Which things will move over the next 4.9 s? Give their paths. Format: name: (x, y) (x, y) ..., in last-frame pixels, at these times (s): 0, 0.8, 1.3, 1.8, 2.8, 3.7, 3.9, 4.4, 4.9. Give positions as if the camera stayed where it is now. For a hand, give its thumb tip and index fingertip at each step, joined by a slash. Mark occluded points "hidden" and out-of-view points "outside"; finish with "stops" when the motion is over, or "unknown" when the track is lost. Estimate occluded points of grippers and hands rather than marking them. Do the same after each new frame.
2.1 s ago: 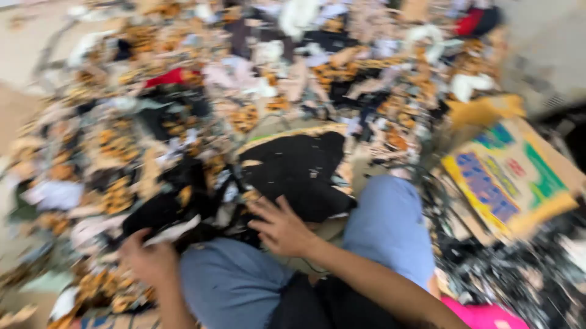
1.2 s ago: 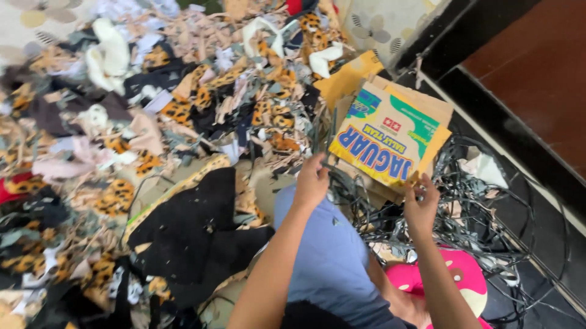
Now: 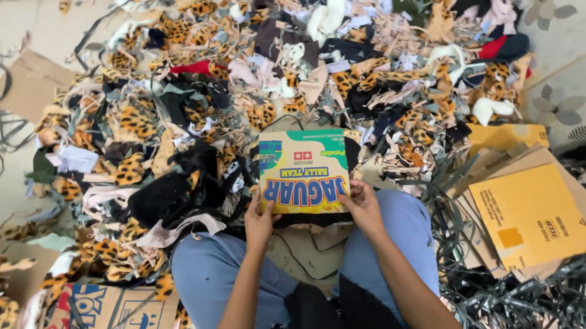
wide black fabric strip: (151, 203) (151, 203) (151, 203) (151, 203) (151, 203) (108, 204) (109, 204) (116, 205) (116, 205)
left hand: (271, 201)/(257, 190) (279, 173)/(258, 163) (276, 168)/(277, 155) (307, 169)/(303, 153) (226, 216)/(225, 210) (184, 202)/(188, 198) (192, 192)/(193, 195) (196, 190)/(199, 184) (233, 157)/(238, 151)
right hand: (336, 195)/(349, 181) (303, 177)/(307, 153) (300, 173)/(300, 151) (305, 171)/(306, 148) (300, 173)/(300, 156) (280, 173)/(281, 152) stops

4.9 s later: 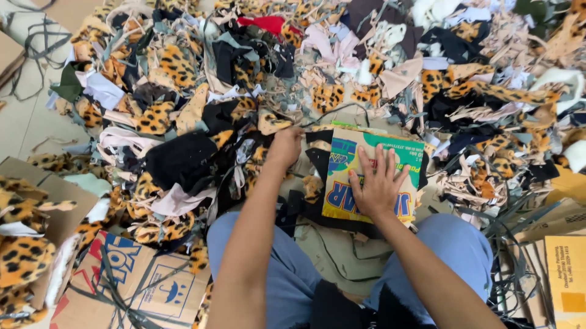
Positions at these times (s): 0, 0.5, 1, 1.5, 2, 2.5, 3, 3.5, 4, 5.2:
dark gray tying strap: (334, 110) (301, 106) (375, 143) (366, 139) stops
left hand: (298, 138)/(303, 132) (293, 107)/(293, 105) (372, 168)/(378, 161) (267, 169)/(276, 169) (241, 178)/(247, 160) (335, 263)/(331, 267) (289, 251)/(288, 249) (302, 239)/(305, 234) (239, 192)/(234, 177) (177, 217)/(135, 185)
right hand: (351, 171)/(359, 148) (349, 174)/(358, 151) (351, 177)/(365, 156) (350, 177)/(359, 153) (351, 178)/(362, 154) (354, 177)/(365, 153) (351, 180)/(363, 153) (405, 146)/(432, 128) (410, 107)/(424, 97) (264, 224)/(256, 210)

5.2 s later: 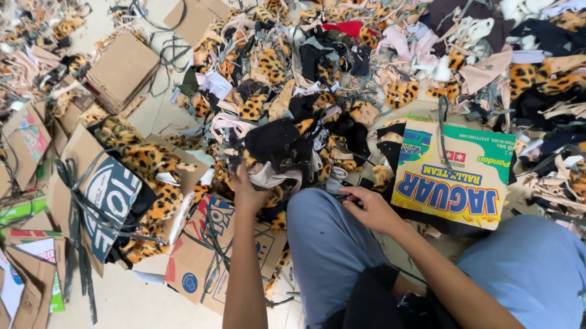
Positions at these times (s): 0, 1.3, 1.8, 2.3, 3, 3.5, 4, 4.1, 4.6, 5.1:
wide black fabric strip: (270, 143) (298, 127) (360, 190) (427, 174) (455, 134) (448, 145) (451, 142) (451, 142) (464, 142) (464, 142)
left hand: (271, 190)/(242, 161) (303, 126)/(295, 128) (373, 164)/(373, 162) (455, 157)/(454, 159) (421, 139)/(440, 130) (413, 130)/(402, 135) (407, 140)/(405, 138) (409, 142)/(405, 141) (297, 165)/(297, 158) (307, 139)/(307, 134)
right hand: (347, 202)/(339, 190) (355, 172)/(353, 160) (397, 140)/(397, 140) (493, 188)/(462, 152) (545, 145)/(538, 135) (522, 150)/(527, 156) (527, 148)/(531, 150) (530, 147)/(532, 149) (376, 188)/(379, 173) (309, 184)/(311, 170)

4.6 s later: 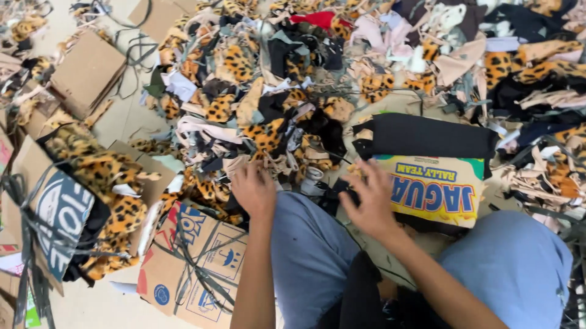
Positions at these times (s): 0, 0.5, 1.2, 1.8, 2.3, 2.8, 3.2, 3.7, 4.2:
triangular black fabric piece: hidden (270, 114) (255, 169) (275, 172) (295, 172) (359, 193) (421, 190) (441, 186) (431, 180)
leopard print fabric strip: hidden hidden hidden hidden hidden hidden hidden (383, 174) (374, 158)
left hand: (262, 171)/(261, 164) (271, 143)/(270, 139) (235, 168)/(242, 163) (244, 178)/(248, 171) (278, 175)/(279, 164) (338, 179)/(334, 192) (397, 175)/(406, 171) (424, 216)/(435, 208) (361, 156)/(368, 154)
right hand: (341, 194)/(342, 178) (274, 191)/(277, 175) (264, 163)/(282, 140) (296, 165)/(297, 167) (315, 160)/(307, 162) (394, 186)/(393, 181) (466, 200)/(467, 187) (506, 188)/(493, 180) (419, 187)/(429, 161)

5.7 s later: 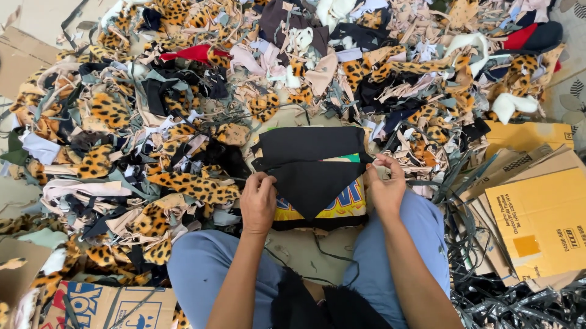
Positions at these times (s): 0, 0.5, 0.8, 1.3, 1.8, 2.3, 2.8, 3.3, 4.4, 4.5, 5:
small black fabric scrap: (224, 160) (224, 160) (224, 160) (224, 160) (224, 160) (222, 159) (199, 197) (207, 209) (198, 212) (188, 207) (216, 165)
left hand: (268, 180)/(274, 182) (267, 179)/(273, 182) (264, 180)/(270, 182) (280, 185)/(282, 174) (277, 184)/(274, 171) (235, 170)/(223, 159) (189, 201)/(192, 204) (197, 198)/(202, 196) (181, 198)/(174, 201) (183, 196)/(175, 199) (179, 192)/(185, 194)
right hand: (369, 166)/(376, 157) (360, 166)/(367, 168) (362, 158)/(368, 162) (311, 185)/(314, 162) (294, 164)/(303, 142) (296, 166)/(307, 143) (291, 159)/(305, 138) (212, 198)/(213, 191) (221, 211)/(218, 199) (224, 192)/(219, 184) (217, 174)/(225, 168)

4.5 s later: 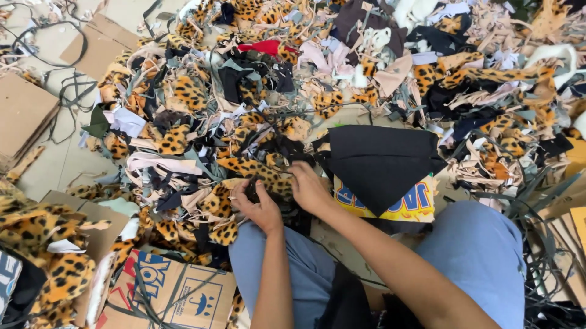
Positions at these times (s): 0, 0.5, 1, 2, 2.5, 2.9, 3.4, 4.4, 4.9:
small black fabric scrap: (261, 190) (280, 155) (288, 161) (295, 175) (291, 191) (301, 202) (307, 201) (402, 187) (394, 185)
left hand: (257, 179)/(249, 181) (252, 175)/(255, 178) (261, 177)/(268, 184) (266, 192)/(283, 182) (287, 200)/(285, 183) (291, 204)/(291, 188) (313, 202)/(303, 180) (371, 187)/(380, 191) (357, 193)/(358, 177)
right hand: (295, 180)/(289, 172) (281, 164)/(287, 159) (292, 170)/(294, 155) (288, 186)/(297, 161) (306, 171)/(303, 172) (298, 189)/(302, 186) (298, 190)/(297, 189) (436, 192)/(427, 193) (426, 185)/(436, 180)

